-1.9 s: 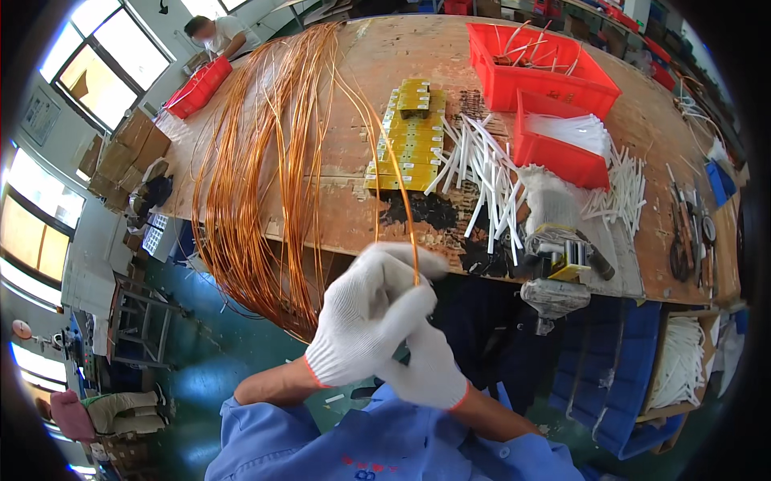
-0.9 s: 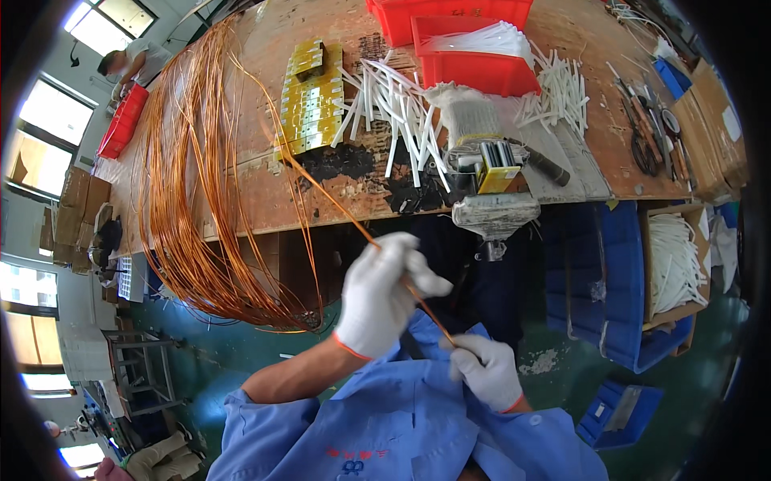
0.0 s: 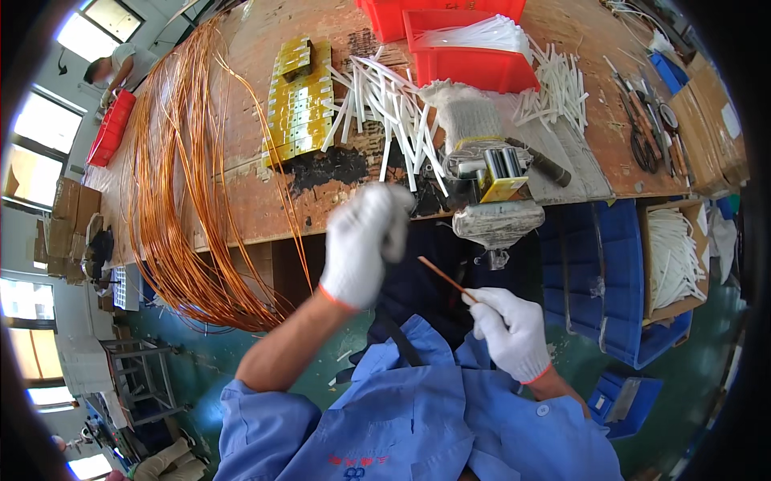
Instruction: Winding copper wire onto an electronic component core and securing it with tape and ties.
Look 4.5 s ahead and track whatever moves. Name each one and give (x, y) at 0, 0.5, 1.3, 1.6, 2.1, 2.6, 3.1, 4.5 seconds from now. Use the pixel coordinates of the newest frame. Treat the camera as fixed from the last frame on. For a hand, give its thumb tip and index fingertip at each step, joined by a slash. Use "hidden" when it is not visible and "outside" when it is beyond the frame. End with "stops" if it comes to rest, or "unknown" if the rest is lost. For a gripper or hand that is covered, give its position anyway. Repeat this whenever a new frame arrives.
length of copper wire: (455, 284) (496, 295) (491, 304) (482, 315) (478, 318) (469, 328) (492, 316) (486, 197)
white insulating sleeve: hidden (409, 76) (427, 287) (449, 309) (451, 314) (334, 276) (332, 244) (478, 305)
left hand: (392, 195)/(411, 204) (397, 86)/(398, 85) (432, 296)/(436, 290) (451, 329)/(471, 293) (449, 335)/(469, 292) (433, 328)/(451, 306) (434, 300)/(425, 286) (476, 211)/(468, 200)
right hand: (477, 308)/(468, 296) (519, 318)/(505, 305) (497, 319)/(499, 302) (488, 332)/(488, 310) (486, 335)/(485, 314) (452, 342)/(467, 276) (528, 341)/(521, 326) (528, 199)/(518, 181)

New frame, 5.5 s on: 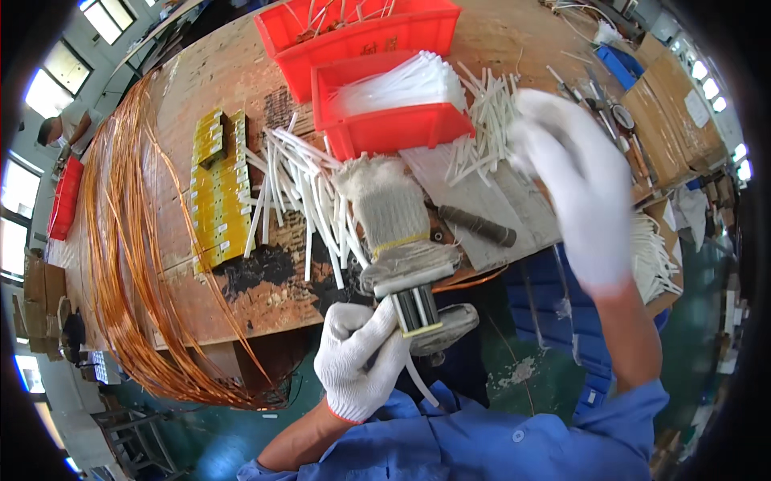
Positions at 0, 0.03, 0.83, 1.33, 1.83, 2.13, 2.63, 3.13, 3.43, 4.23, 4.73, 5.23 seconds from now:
length of copper wire: (464, 284) (467, 284) (472, 290) (468, 282) (465, 275) (470, 314) (417, 322) (473, 329) (459, 322) (418, 302) (434, 305) (451, 309)
white insulating sleeve: (418, 379) (418, 380) (419, 387) (420, 388) (421, 397) (417, 401) (419, 341) (422, 386) (421, 393) (419, 409) stops
translucent cable tie: hidden hidden (548, 238) (405, 417) (426, 395) (419, 406) (417, 391) (417, 392) (417, 398) (417, 414) stops
left hand: (400, 329)/(398, 306) (397, 330)/(395, 307) (408, 324)/(402, 294) (430, 329)/(402, 283) (420, 314)/(398, 282) (429, 314)/(404, 281) (447, 327)/(380, 284) (434, 319)/(417, 283) (453, 325)/(416, 289) (430, 307)/(388, 273) (438, 320)/(412, 282) (445, 329)/(416, 281)
right hand: (531, 137)/(526, 113) (519, 109)/(515, 93) (605, 155)/(587, 151) (449, 315)/(449, 307) (475, 281)/(480, 202) (500, 356)/(504, 349) (385, 297)/(389, 279) (499, 378)/(508, 378) (388, 359)/(389, 337) (385, 267)/(407, 249) (399, 392)/(398, 363) (492, 388)/(490, 374)

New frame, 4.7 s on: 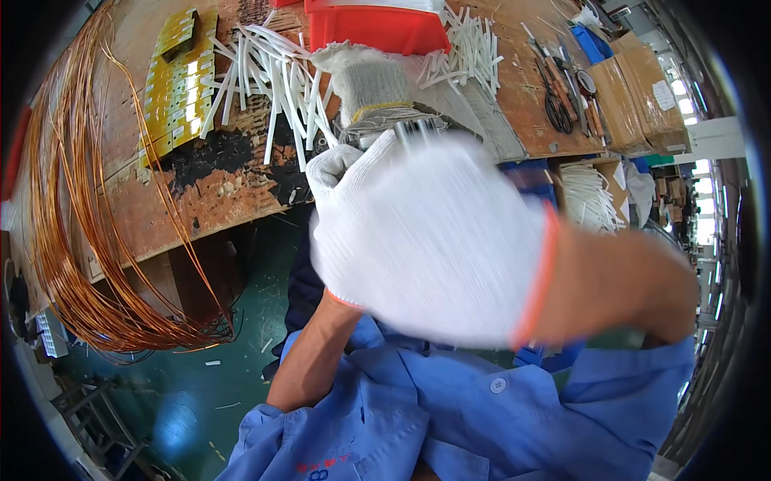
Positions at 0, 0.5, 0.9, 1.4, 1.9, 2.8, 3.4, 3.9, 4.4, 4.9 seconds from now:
length of copper wire: (408, 168) (427, 170) (387, 162) (397, 166) (407, 170) (387, 169) (374, 150) (416, 171) (413, 170) (394, 167)
left hand: (405, 197)/(379, 154) (418, 197)/(394, 135) (423, 176)/(388, 142) (436, 197)/(415, 158) (437, 187)/(394, 139) (423, 184)/(396, 151) (421, 180)/(370, 134) (441, 194)/(394, 141) (440, 189)/(381, 144) (424, 176)/(358, 146)
right hand: (378, 264)/(375, 229) (473, 260)/(469, 243) (389, 105)/(415, 109) (360, 194)/(372, 168) (424, 280)/(418, 249) (343, 143)/(370, 122) (360, 237)/(360, 215) (461, 291)/(455, 266) (474, 216)/(477, 215) (421, 140)/(436, 139)

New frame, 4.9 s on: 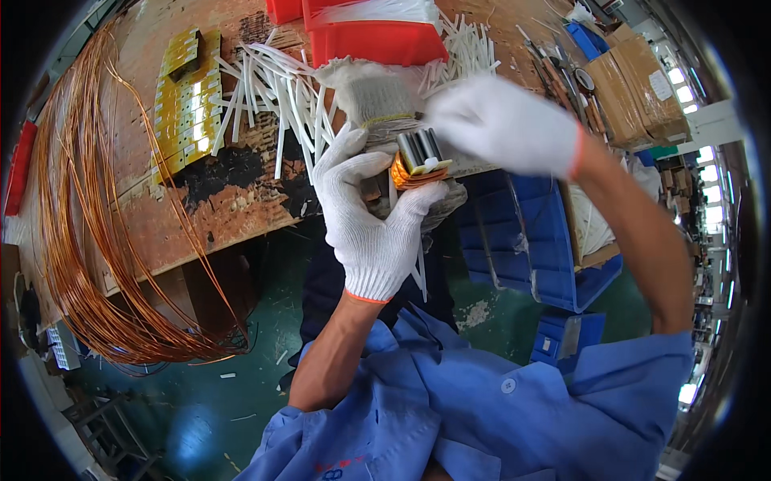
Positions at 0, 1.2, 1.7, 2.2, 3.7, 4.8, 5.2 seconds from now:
length of copper wire: (413, 179) (420, 183) (425, 177) (422, 175) (415, 181) (431, 180) (421, 177)
left hand: (442, 188)/(378, 158) (443, 191)/(395, 154) (432, 191)/(399, 156) (422, 194)/(395, 157) (428, 196)/(394, 155) (441, 200)/(405, 147) (435, 192)/(392, 152)
right hand: (439, 153)/(453, 152) (410, 298)/(420, 280) (518, 298)/(525, 295) (438, 335)/(447, 332) (468, 228)/(473, 218) (487, 267)/(493, 262) (365, 155)/(386, 146)

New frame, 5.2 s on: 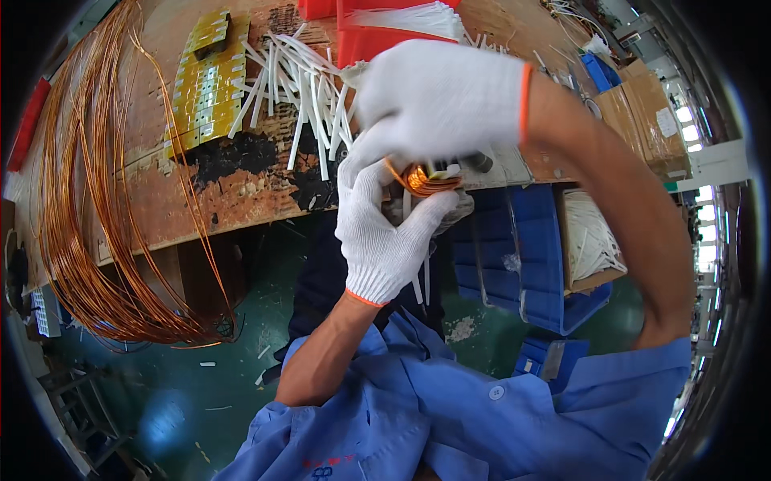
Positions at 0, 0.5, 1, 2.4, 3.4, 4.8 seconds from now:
length of copper wire: (428, 183) (440, 189) (447, 188) (426, 187) (403, 193) (518, 221)
left hand: (439, 199)/(401, 156) (467, 219)/(427, 156) (465, 217)/(435, 144) (458, 200)/(419, 143) (456, 308)/(482, 304) (530, 335)/(536, 330)
right hand: (379, 155)/(399, 149) (439, 280)/(438, 247) (483, 266)/(488, 259) (484, 190)/(470, 165) (453, 107)/(451, 106) (525, 354)/(551, 331)

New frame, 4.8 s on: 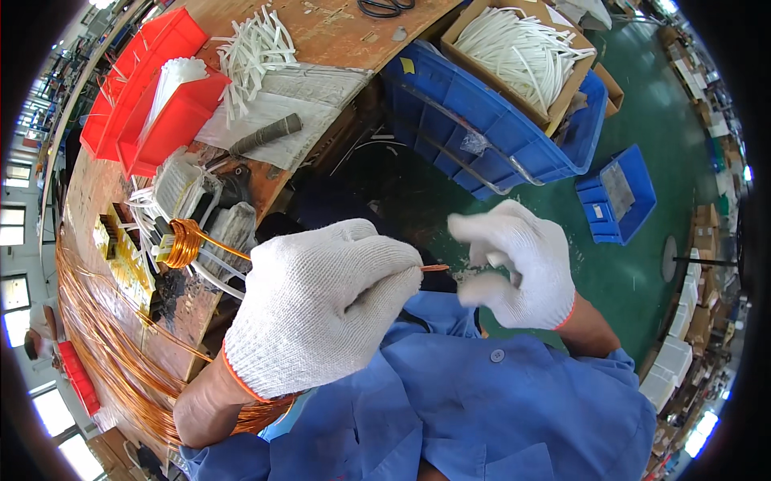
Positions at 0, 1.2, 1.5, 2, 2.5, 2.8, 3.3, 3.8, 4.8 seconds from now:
length of copper wire: (184, 244) (185, 241) (184, 242) (185, 244) (182, 247) (309, 256) (262, 244) (243, 250) (194, 244)
white insulating sleeve: (464, 274) (443, 268) (452, 265) (441, 267) (412, 260) (415, 251) (308, 251) (286, 269) (298, 294)
left hand: (400, 276)/(407, 262) (401, 278)/(407, 260) (402, 276)/(405, 262) (401, 279)/(402, 264) (377, 281)/(388, 206) (259, 267)/(273, 245) (231, 252)/(241, 221) (206, 250)/(222, 211) (265, 294)/(316, 273)
right hand: (454, 281)/(451, 238) (430, 284)/(424, 248) (440, 281)/(434, 245) (425, 288)/(407, 234) (409, 271)/(398, 252) (405, 270)/(404, 247) (308, 260)/(315, 267) (290, 277)/(306, 313) (388, 376)/(393, 383)

